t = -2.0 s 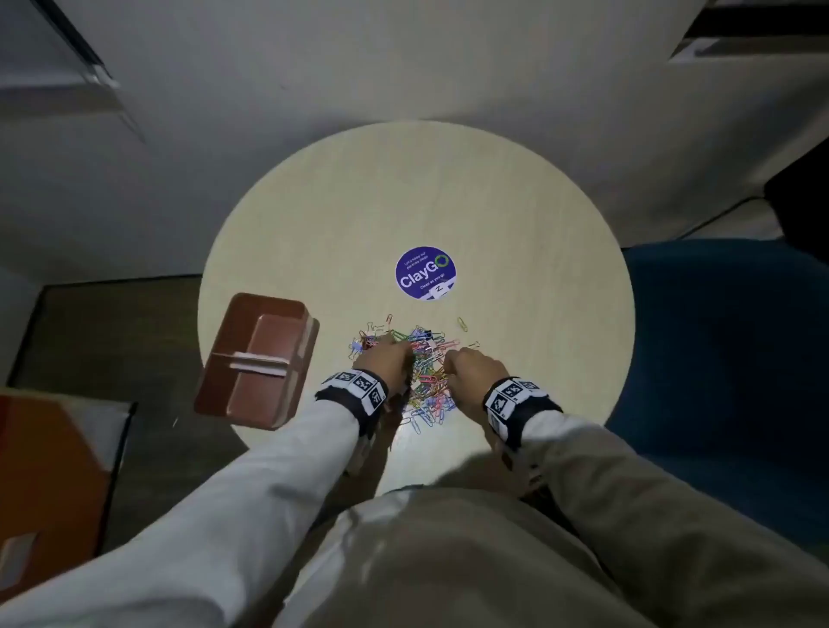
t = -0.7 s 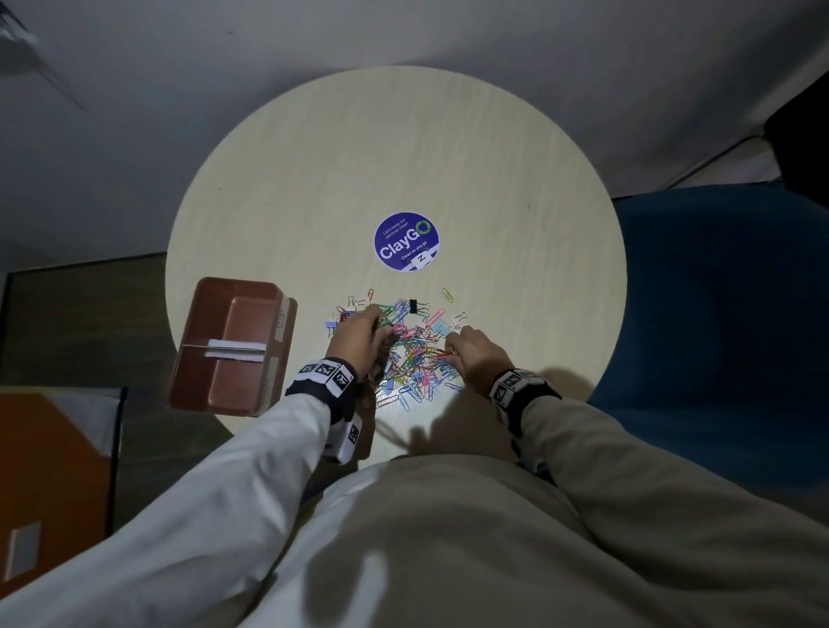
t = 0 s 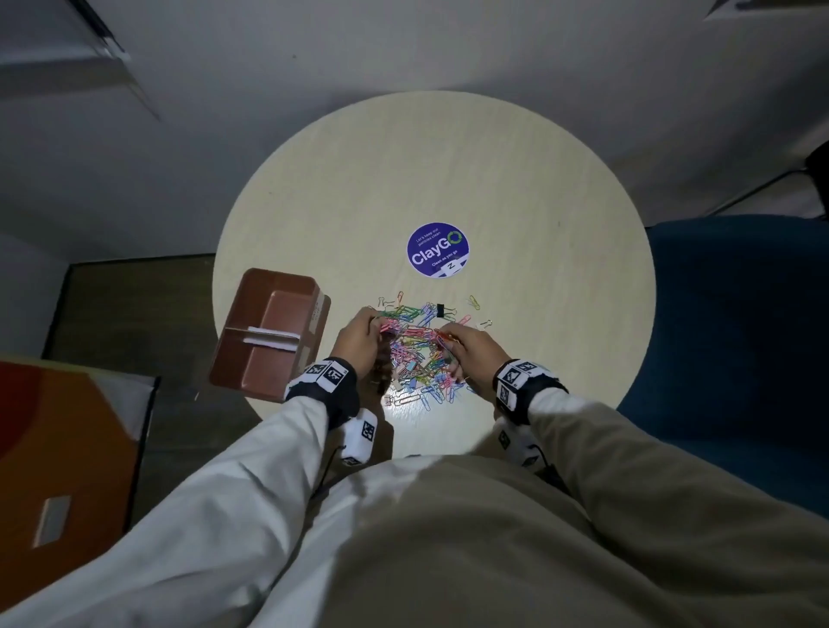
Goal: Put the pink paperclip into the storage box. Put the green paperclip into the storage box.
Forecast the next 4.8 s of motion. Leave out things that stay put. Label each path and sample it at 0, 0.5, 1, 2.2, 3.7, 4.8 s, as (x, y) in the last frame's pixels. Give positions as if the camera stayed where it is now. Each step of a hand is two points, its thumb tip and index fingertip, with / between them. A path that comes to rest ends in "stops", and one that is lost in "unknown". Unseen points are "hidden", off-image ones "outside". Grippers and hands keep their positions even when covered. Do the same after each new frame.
pink paperclips: (389, 324) (295, 296) (295, 310) stops
bunch of colored paperclips: (440, 337) (403, 329) (380, 316) hidden hidden hidden
left hand: (376, 317)/(382, 321) (279, 293)/(280, 289) (283, 292)/(294, 294) (276, 286)/(283, 260) (383, 319)/(382, 316) (374, 325)/(374, 341)
right hand: (450, 342)/(434, 342) (420, 336)/(403, 329) (393, 320)/(377, 315) (345, 284)/(330, 286) (431, 317)/(426, 313) (426, 314)/(425, 317)

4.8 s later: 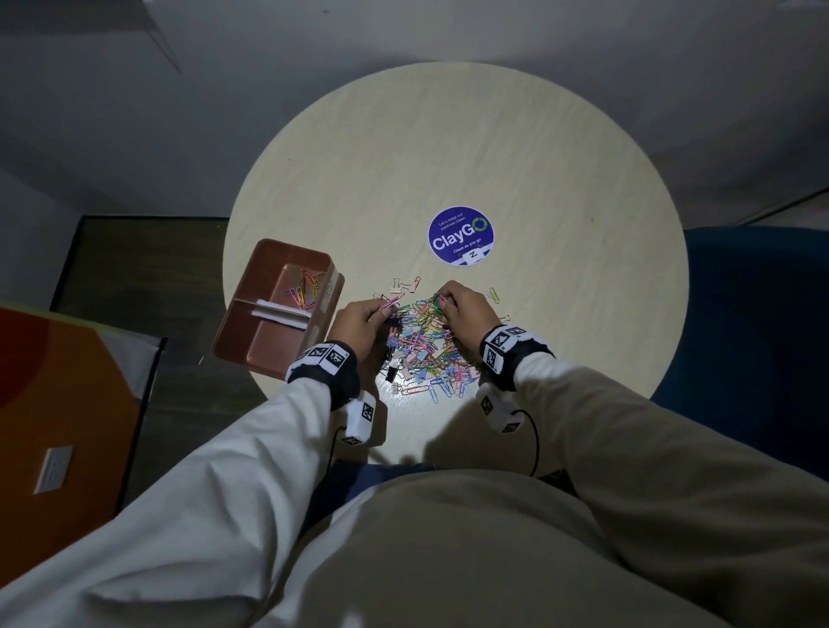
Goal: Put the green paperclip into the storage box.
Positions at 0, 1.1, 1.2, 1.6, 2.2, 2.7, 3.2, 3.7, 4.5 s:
pink paperclips: (391, 302) (307, 275) (308, 279) (301, 288) (299, 296) hidden hidden hidden hidden
green paperclips: (439, 302) (350, 265) (340, 265) (312, 269) hidden hidden hidden hidden hidden
left hand: (388, 310)/(388, 327) (284, 289)/(295, 278) (282, 296)/(297, 279) (295, 305)/(296, 275) (275, 293)/(272, 271) (361, 284)/(365, 277) (379, 332)/(384, 327) (370, 320)/(381, 301) (389, 313)/(397, 311)
right hand: (444, 303)/(442, 306) (361, 263)/(357, 265) (351, 263)/(347, 267) (322, 262)/(317, 265) (301, 269)/(295, 268) (399, 259)/(394, 263) (410, 322)/(409, 303) (405, 321)/(406, 306) (426, 314)/(425, 315)

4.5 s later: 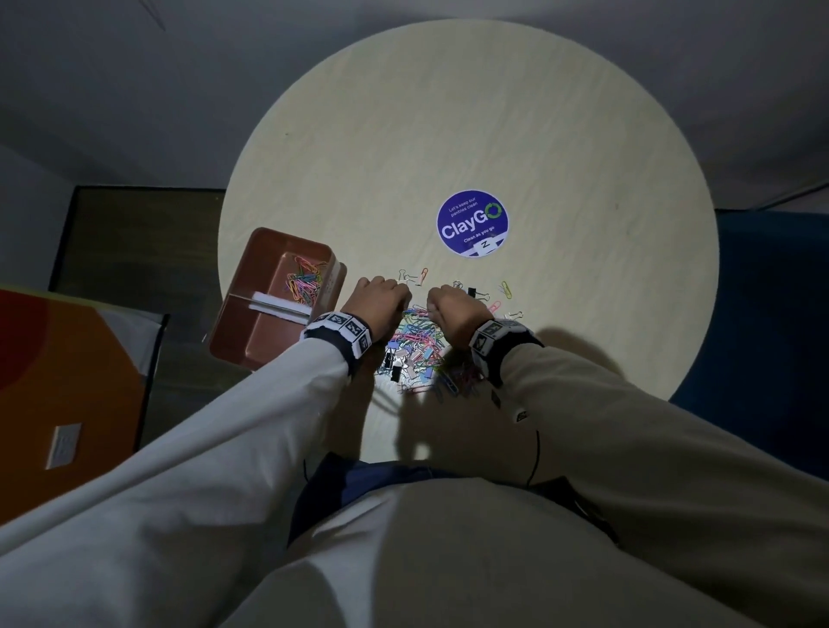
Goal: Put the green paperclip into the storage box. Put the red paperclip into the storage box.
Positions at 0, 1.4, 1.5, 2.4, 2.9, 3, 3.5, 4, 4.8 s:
bunch of colored paperclips: hidden (390, 307) (387, 314) (330, 297) (298, 287) (298, 287) hidden hidden hidden
yellow and green paperclips: hidden hidden hidden (385, 277) (281, 251) (282, 259) hidden hidden hidden
left hand: (394, 308)/(402, 306) (385, 303)/(397, 300) (388, 296)/(395, 302) (304, 262)/(301, 269) (266, 272)/(275, 262) (260, 277)/(270, 260) (326, 282)/(325, 282) (395, 346)/(397, 334) (416, 355)/(412, 337)
right hand: (434, 310)/(433, 310) (443, 331)/(442, 323) (445, 326)/(442, 321) (394, 276)/(392, 280) (292, 255)/(291, 255) (294, 262)/(293, 260) (351, 276)/(343, 271) (437, 356)/(429, 350) (466, 358)/(462, 346)

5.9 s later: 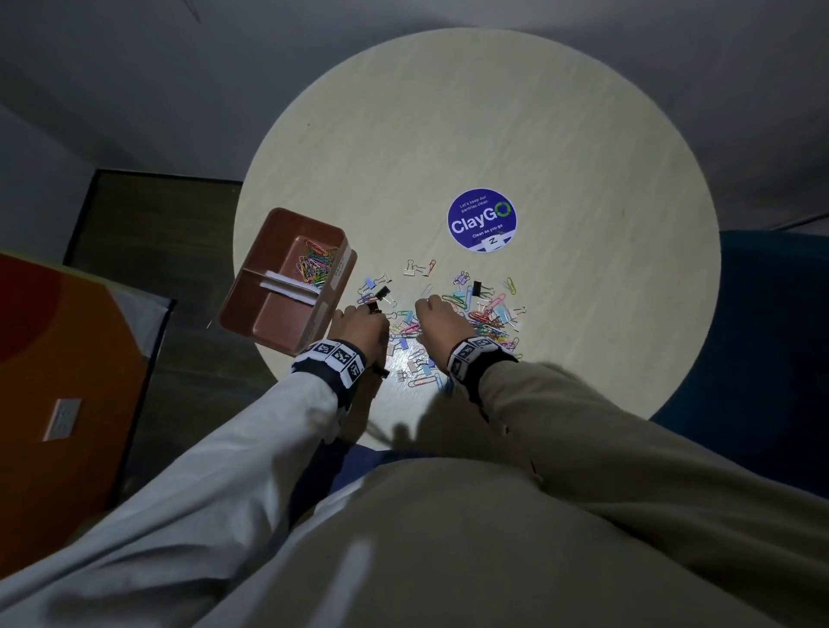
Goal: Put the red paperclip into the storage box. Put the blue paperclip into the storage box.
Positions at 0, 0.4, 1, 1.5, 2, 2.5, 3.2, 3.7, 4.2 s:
bunch of pink and blue paperclips: hidden (445, 307) (481, 330) (483, 329) (478, 321) (450, 292) hidden hidden hidden
red paperclips: hidden hidden hidden hidden (426, 338) (360, 268) (307, 244) (300, 253) hidden
left hand: (379, 343)/(381, 333) (393, 329)/(395, 324) (459, 351)/(440, 309) (452, 344)/(453, 333) (429, 316)/(428, 317) (355, 243)/(351, 245) (278, 241)/(287, 230) (279, 251)/(288, 240) (363, 339)/(359, 334)
right hand: (427, 335)/(422, 311) (446, 312)/(446, 312) (479, 310)/(475, 314) (484, 303)/(482, 320) (484, 286)/(457, 308) (433, 300)/(430, 304) (325, 241)/(318, 252) (313, 249)/(299, 245) (396, 312)/(391, 318)

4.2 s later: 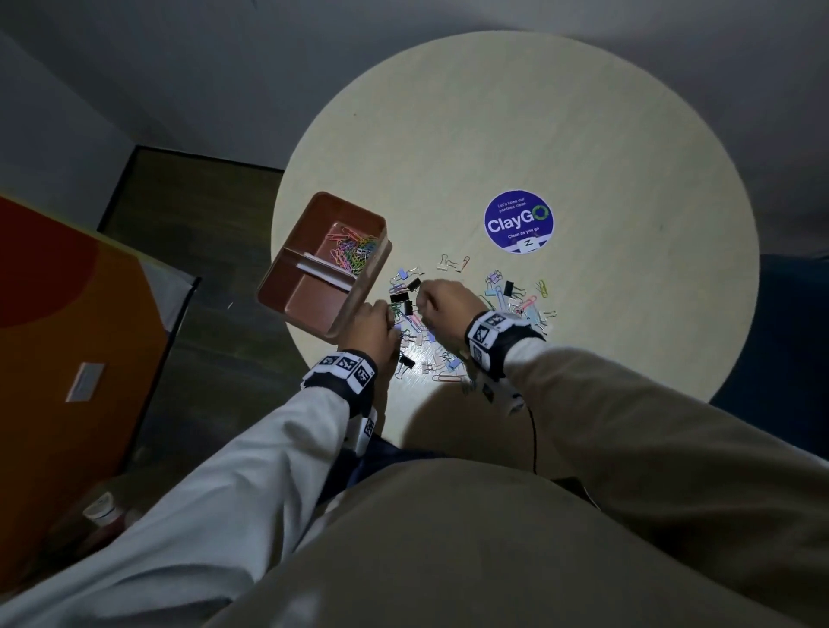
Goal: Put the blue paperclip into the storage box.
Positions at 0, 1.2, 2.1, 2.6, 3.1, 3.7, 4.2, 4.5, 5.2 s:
left hand: (393, 327)/(389, 322) (400, 322)/(396, 319) (426, 296)/(419, 302) (416, 299)/(431, 295) (473, 343)/(457, 340) (448, 324)/(443, 323) (494, 359)/(472, 326) (491, 363)/(487, 329) (465, 315)/(456, 313)
right hand: (429, 303)/(423, 309) (424, 333)/(435, 304) (482, 300)/(473, 308) (496, 302)/(486, 305) (492, 320)/(488, 329) (474, 374)/(487, 352) (506, 348)/(513, 353) (521, 342)/(523, 343) (488, 299)/(486, 303)

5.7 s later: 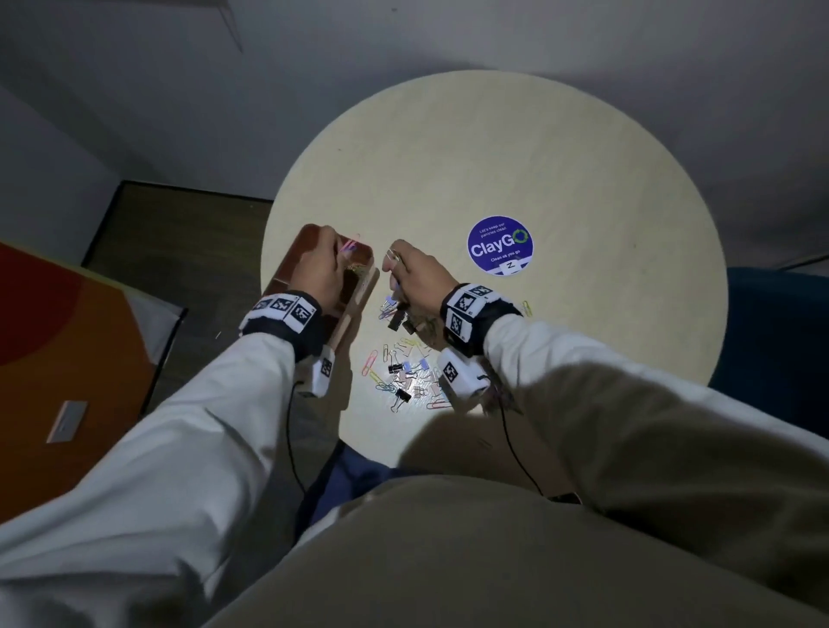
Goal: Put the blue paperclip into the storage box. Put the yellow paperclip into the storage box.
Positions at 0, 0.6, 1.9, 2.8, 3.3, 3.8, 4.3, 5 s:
bunch of pink and blue paperclips: (347, 247) (333, 260) hidden hidden hidden hidden hidden hidden
bunch of colored paperclips: hidden hidden hidden (478, 347) (478, 321) (456, 324) (459, 326) (436, 331)
left hand: (346, 250)/(337, 253) (321, 269)/(322, 259) (440, 295)/(443, 281) (472, 345)/(468, 345) (468, 317)/(482, 317) (448, 315)/(454, 324) (463, 306)/(452, 320) (431, 316)/(442, 323)
right hand: (398, 267)/(390, 269) (348, 262)/(342, 255) (514, 317)/(524, 300) (562, 340)/(546, 334) (496, 350)/(500, 335) (483, 354)/(483, 346) (503, 349)/(489, 339) (458, 337)/(473, 341)

